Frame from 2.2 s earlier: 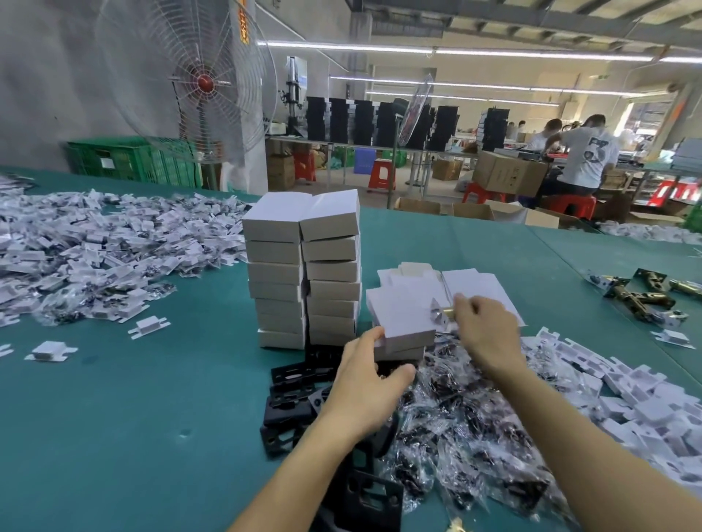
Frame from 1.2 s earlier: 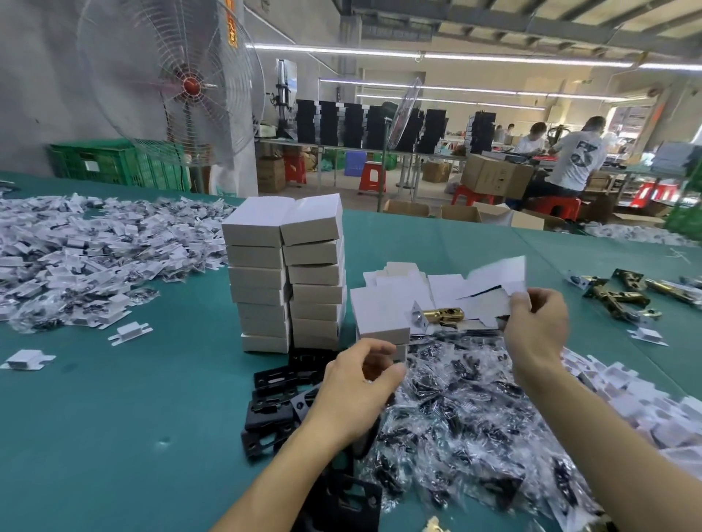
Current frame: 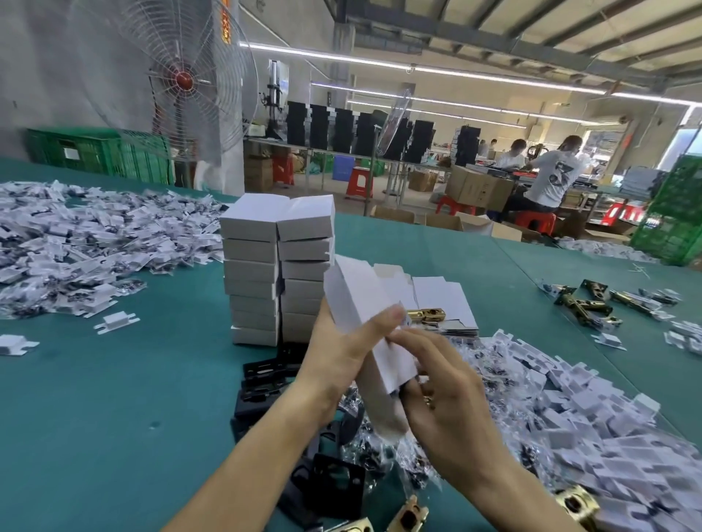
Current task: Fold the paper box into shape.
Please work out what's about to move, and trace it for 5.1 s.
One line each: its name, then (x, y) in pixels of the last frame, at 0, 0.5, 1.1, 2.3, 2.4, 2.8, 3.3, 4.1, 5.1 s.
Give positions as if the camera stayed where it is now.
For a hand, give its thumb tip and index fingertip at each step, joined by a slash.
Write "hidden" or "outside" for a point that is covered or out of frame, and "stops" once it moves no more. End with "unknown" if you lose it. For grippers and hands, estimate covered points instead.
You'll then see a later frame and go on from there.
white paper box: (370, 335) (397, 327) (425, 334) (399, 347) (399, 348) (395, 353) (403, 340) (441, 296) (403, 348)
left hand: (404, 315)/(383, 292) (410, 371)/(403, 315) (443, 388)/(408, 275) (408, 375)/(402, 292) (408, 373)/(400, 289) (407, 380)/(407, 296) (420, 372)/(411, 282) (445, 314)/(407, 307) (414, 316)/(402, 313)
right hand: (410, 381)/(382, 334) (430, 340)/(456, 269) (447, 338)/(482, 299) (435, 346)/(443, 325) (435, 343)/(443, 327) (435, 344)/(440, 335) (432, 357)/(437, 339) (464, 335)/(506, 293) (408, 410)/(401, 388)

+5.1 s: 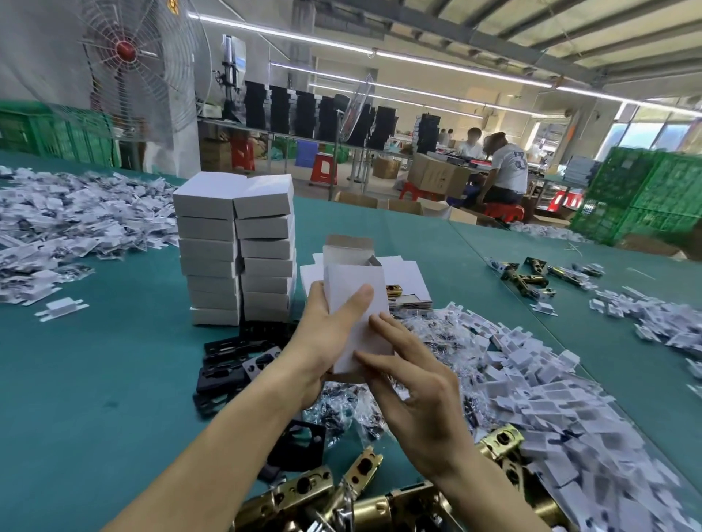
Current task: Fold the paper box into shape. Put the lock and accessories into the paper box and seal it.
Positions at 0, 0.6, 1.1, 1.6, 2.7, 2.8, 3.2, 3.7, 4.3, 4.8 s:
white paper box: (356, 313) (337, 293) (341, 282) (335, 281) (363, 331) (367, 331) (366, 322) (359, 313) (369, 307) (374, 320)
brass door latch: (282, 497) (282, 497) (282, 497) (267, 488) (400, 280) (400, 275) (407, 270) (432, 362) (426, 374) (421, 275)
left hand: (368, 285)/(357, 284) (350, 275)/(341, 276) (350, 267)/(346, 278) (343, 269)/(337, 274) (375, 344)/(374, 330) (376, 351)/(373, 329) (375, 353)/(370, 323) (367, 336)/(355, 317) (368, 338)/(361, 316) (375, 354)/(375, 329)
right hand: (363, 369)/(356, 350) (363, 435)/(351, 420) (325, 458)/(312, 434) (291, 474)/(286, 447) (415, 267)/(408, 244) (411, 258)/(406, 233) (431, 243)/(430, 226) (405, 317)/(377, 278) (416, 323)/(400, 283) (418, 246)/(409, 220)

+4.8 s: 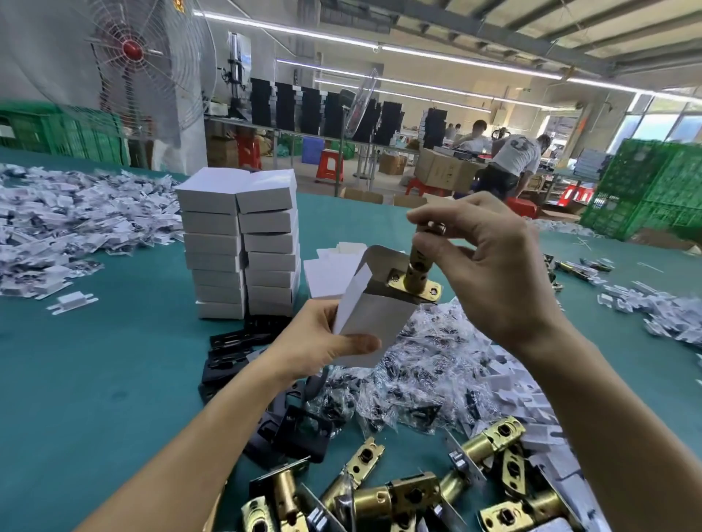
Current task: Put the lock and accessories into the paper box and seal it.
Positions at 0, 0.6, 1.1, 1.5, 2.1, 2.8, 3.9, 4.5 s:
white paper box: (375, 313) (375, 312) (365, 299) (350, 285) (375, 295) (358, 280) (305, 247) (339, 279)
brass door latch: (419, 267) (396, 275) hidden hidden hidden hidden hidden hidden
small white plastic insert: hidden hidden hidden (499, 374) (414, 261) hidden hidden hidden
black strike plate: hidden hidden hidden hidden hidden hidden (300, 324) (403, 333)
left hand: (376, 347)/(377, 322) (378, 347)/(381, 317) (375, 319)/(366, 295) (374, 312)/(367, 285) (385, 335)/(379, 311) (371, 312)/(357, 304) (317, 263)/(301, 254) (351, 298)/(335, 282)
right hand: (417, 238)/(408, 211) (392, 264)/(384, 246) (499, 343)/(478, 339) (488, 375)/(486, 376) (423, 253)/(418, 232) (418, 251)/(416, 223) (302, 319)/(299, 324) (401, 325)/(389, 335)

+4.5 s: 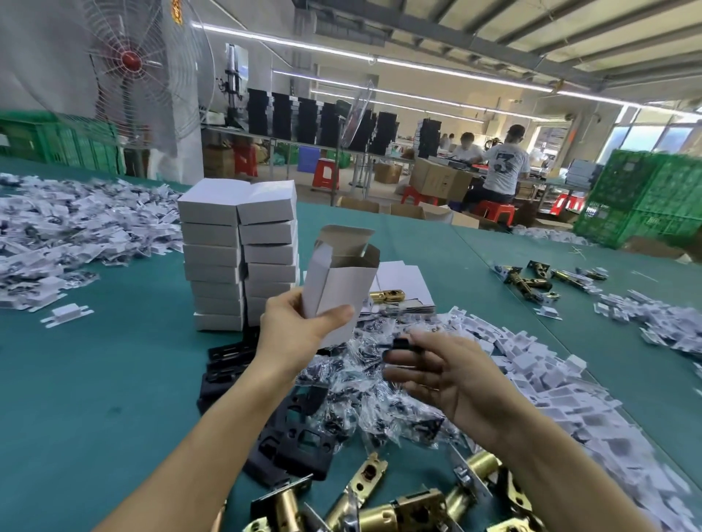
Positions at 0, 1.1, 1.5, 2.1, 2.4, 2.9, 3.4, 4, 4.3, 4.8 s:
white paper box: (340, 291) (379, 325) (375, 320) (383, 328) (366, 312) (361, 311) (382, 332) (382, 341) stops
black strike plate: (406, 346) (388, 294) (386, 291) (400, 304) hidden hidden hidden hidden hidden hidden
small clear bag of screws: hidden hidden hidden hidden hidden (420, 383) (387, 290) (392, 310) stops
left hand: (353, 309)/(337, 293) (386, 357)/(385, 332) (385, 349)/(382, 324) (386, 356)/(384, 329) (377, 336)/(366, 314) (378, 327)/(373, 310) (395, 346)/(396, 334) (396, 353)/(394, 340) stops
right hand: (404, 338)/(391, 348) (397, 284)/(395, 283) (400, 282)/(389, 276) (407, 296)/(409, 306) (412, 321)/(421, 336) (411, 373)/(404, 365) (404, 282)/(405, 279) (397, 297)/(374, 296) (408, 287)/(390, 285) (396, 308)/(396, 315)

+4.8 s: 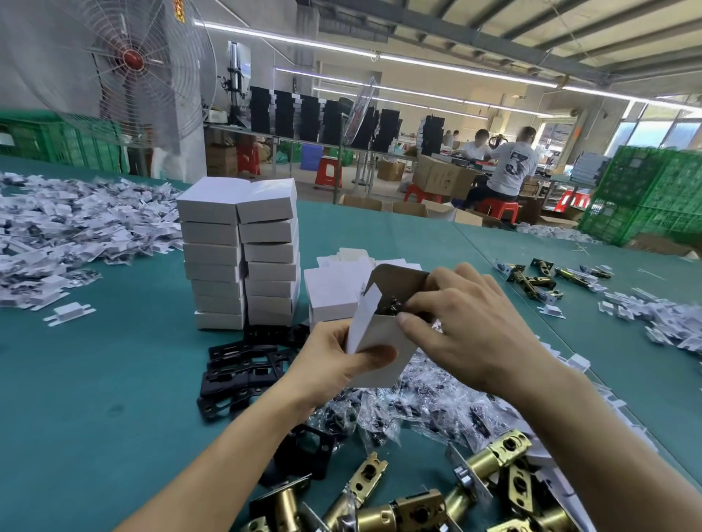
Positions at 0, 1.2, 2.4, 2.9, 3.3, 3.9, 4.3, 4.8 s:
white paper box: (382, 338) (396, 361) (391, 375) (391, 375) (390, 376) (390, 330) (350, 313) (359, 290)
left hand: (394, 355)/(393, 338) (404, 368)/(393, 335) (387, 355)/(372, 325) (394, 339)/(380, 315) (391, 347)/(388, 326) (376, 310)/(369, 292) (311, 282)/(314, 301) (313, 277)/(311, 296)
right hand: (397, 307)/(397, 315) (422, 350)/(406, 330) (412, 343)/(411, 334) (405, 341)/(407, 340) (407, 364)/(403, 340) (416, 329)/(421, 315) (356, 319)/(368, 302) (379, 301)/(370, 295)

